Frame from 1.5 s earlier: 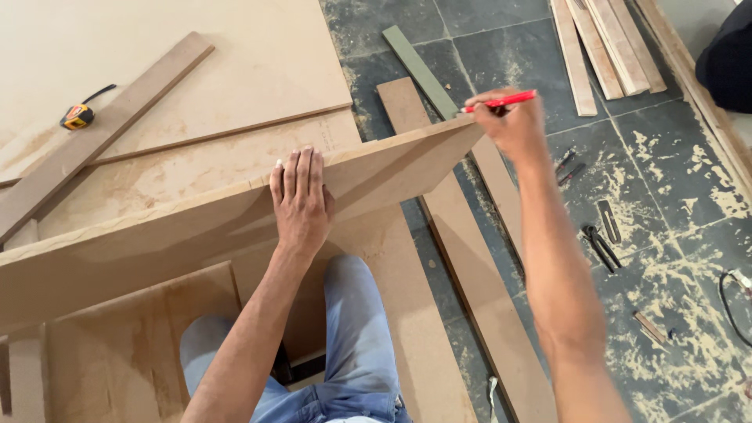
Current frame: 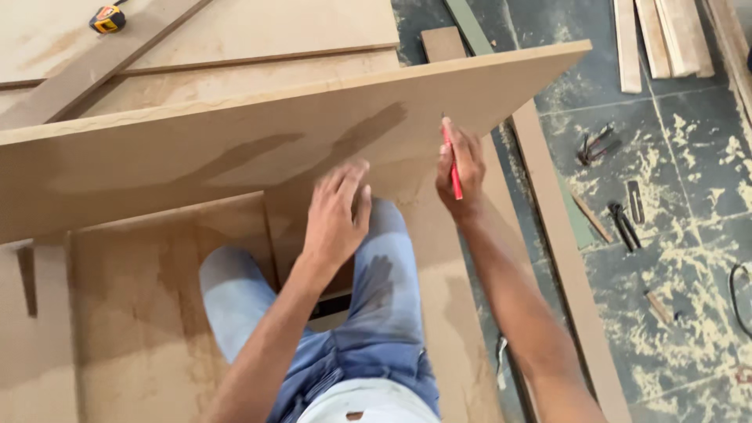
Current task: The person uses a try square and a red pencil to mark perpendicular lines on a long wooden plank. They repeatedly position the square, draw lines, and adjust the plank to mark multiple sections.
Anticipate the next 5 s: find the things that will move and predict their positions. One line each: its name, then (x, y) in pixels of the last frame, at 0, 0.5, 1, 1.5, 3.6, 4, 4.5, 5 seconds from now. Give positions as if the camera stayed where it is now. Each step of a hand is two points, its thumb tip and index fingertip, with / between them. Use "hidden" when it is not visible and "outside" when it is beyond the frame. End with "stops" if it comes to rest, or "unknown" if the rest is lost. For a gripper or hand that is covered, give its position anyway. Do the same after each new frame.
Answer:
large wide wooden board: (264, 153) (303, 128) (308, 124) (313, 132) (266, 167) (208, 136) (208, 166) (173, 177)
red pencil: (451, 159) (441, 137) (472, 119) (517, 110) (358, 298) (370, 272) (560, 151) outside
black try square: (331, 305) (331, 305) (331, 305) (331, 305) (343, 308) (340, 271) (447, 104) outside
left hand: (368, 190)/(366, 165) (383, 111)/(382, 62) (371, 102)/(378, 50) (371, 103)/(379, 51) (227, 144)/(235, 127) (227, 145)/(185, 89) (254, 136)/(252, 171) (266, 134)/(286, 160)
right hand: (442, 146)/(445, 121) (428, 118)/(420, 91) (456, 93)/(453, 65) (509, 79)/(518, 50) (357, 314)/(354, 291) (351, 292)/(373, 273) (501, 181)/(521, 148) outside

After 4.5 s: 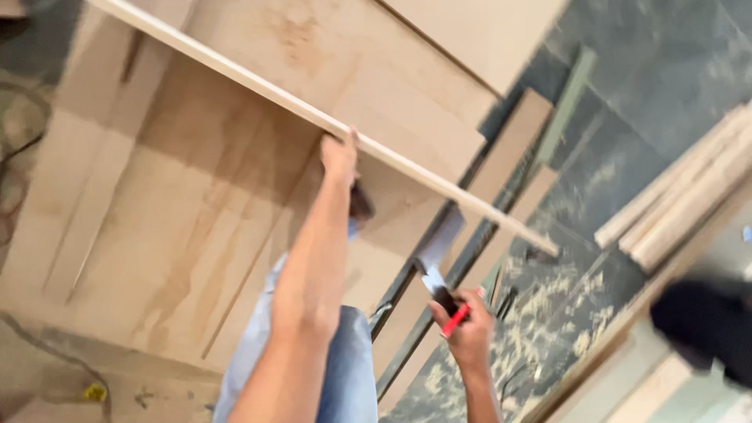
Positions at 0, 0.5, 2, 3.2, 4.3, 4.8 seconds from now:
large wide wooden board: (317, 120) (294, 113) (334, 134) (344, 172) (377, 175) (380, 182)
red pencil: (459, 315) (596, 161) outside (266, 170) (268, 156) (261, 164)
black try square: (435, 282) (544, 129) outside hidden hidden hidden
left hand: (357, 132)/(338, 139) (365, 146)/(363, 166) (391, 149)/(382, 162) (319, 180)/(310, 205) (344, 179)/(344, 202) (340, 186)/(342, 206)
right hand: (433, 304)/(452, 298) (561, 158)/(578, 151) outside (266, 182)/(269, 180) (276, 169)/(277, 165) (266, 174)/(269, 170)

